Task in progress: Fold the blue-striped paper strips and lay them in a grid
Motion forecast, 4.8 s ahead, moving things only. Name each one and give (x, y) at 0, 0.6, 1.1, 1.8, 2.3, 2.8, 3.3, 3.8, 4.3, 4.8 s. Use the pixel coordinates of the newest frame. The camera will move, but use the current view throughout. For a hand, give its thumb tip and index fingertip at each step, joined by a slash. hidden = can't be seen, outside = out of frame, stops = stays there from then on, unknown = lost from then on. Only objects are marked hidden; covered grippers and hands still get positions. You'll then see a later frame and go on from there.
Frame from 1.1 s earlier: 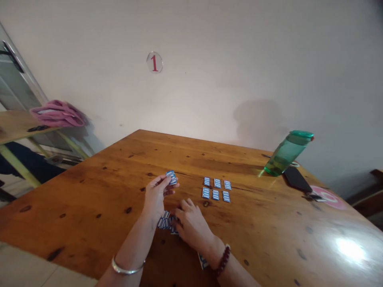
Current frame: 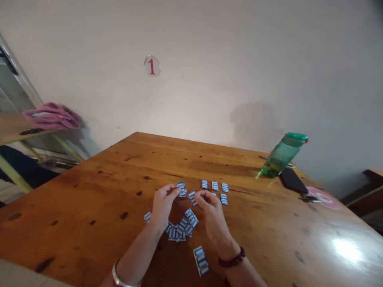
blue-striped paper strip: (181, 190) (192, 195) (193, 196) (210, 204) (204, 210) (203, 210) (199, 212) (199, 211) (200, 212) (201, 214)
left hand: (183, 188)/(181, 190) (196, 196)/(193, 197) (197, 197)/(196, 198) (194, 221)/(199, 224) (188, 223)/(195, 204) (190, 228)/(197, 207) (195, 210)/(193, 214) (196, 209)/(193, 213) (198, 210)/(195, 214) (204, 210)/(201, 212)
right hand: (195, 193)/(196, 199) (197, 193)/(198, 198) (196, 193)/(197, 197) (210, 202)/(213, 207) (209, 213)/(203, 214) (207, 213)/(202, 214) (199, 218)/(201, 217) (202, 211)/(203, 216) (202, 212)/(202, 216) (204, 215)/(203, 219)

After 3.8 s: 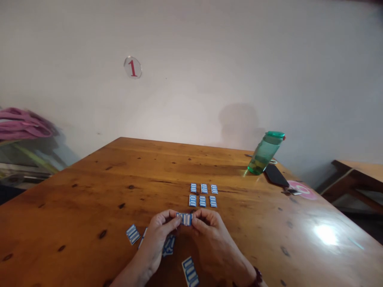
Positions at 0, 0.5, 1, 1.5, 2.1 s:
left hand: (183, 218)/(181, 222) (185, 219)/(182, 223) (192, 218)/(188, 219) stops

